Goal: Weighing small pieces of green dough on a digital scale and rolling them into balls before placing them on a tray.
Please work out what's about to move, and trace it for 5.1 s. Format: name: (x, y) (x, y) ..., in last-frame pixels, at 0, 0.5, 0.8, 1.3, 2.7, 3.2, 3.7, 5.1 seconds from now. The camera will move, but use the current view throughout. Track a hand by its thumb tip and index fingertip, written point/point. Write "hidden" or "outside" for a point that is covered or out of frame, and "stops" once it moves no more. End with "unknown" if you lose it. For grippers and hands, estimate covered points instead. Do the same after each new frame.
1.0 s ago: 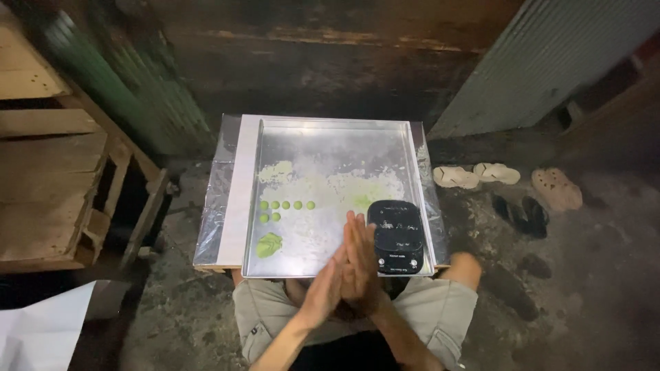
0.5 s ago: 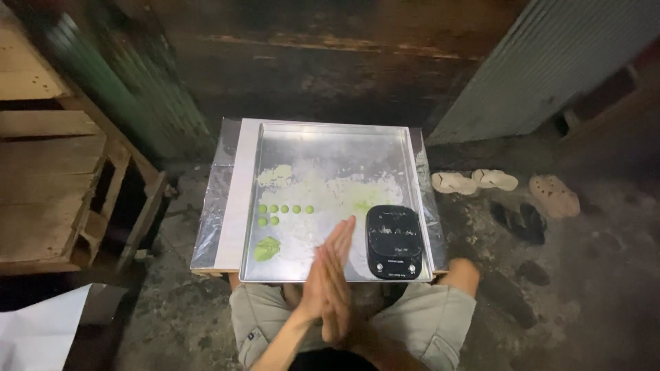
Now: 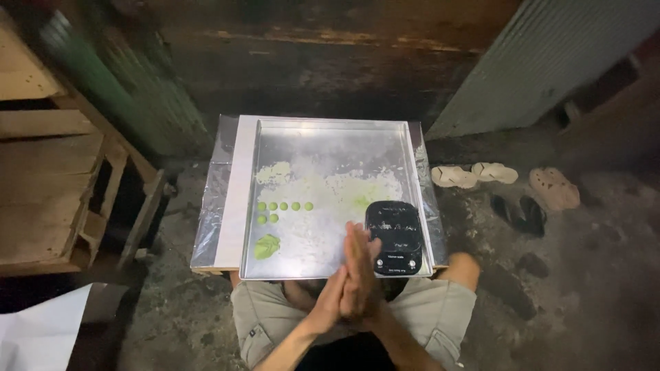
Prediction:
left hand: (346, 275)/(353, 239) (325, 254)/(349, 225) (330, 257)/(354, 231) (343, 295)/(351, 233) (316, 254)/(344, 233) (328, 260)/(351, 251) (327, 255)/(351, 234) (335, 261)/(358, 252)
right hand: (349, 267)/(348, 231) (334, 263)/(346, 232) (342, 279)/(343, 238) (335, 250)/(343, 224) (329, 279)/(329, 247) (339, 270)/(354, 239) (342, 266)/(342, 231) (344, 270)/(347, 232)

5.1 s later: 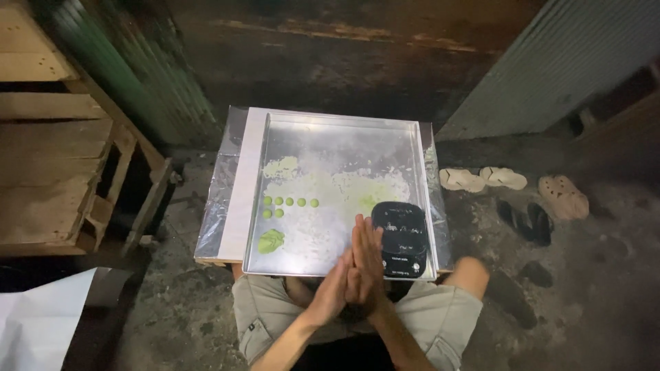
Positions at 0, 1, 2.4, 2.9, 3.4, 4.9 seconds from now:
left hand: (340, 259)/(364, 249) (351, 266)/(349, 231) (335, 247)/(349, 217) (343, 258)/(369, 242) (336, 254)/(358, 228) (337, 253)/(355, 239)
right hand: (350, 267)/(354, 230) (358, 260)/(358, 220) (348, 250)/(348, 210) (350, 268)/(354, 223) (359, 256)/(362, 220) (347, 265)/(345, 221)

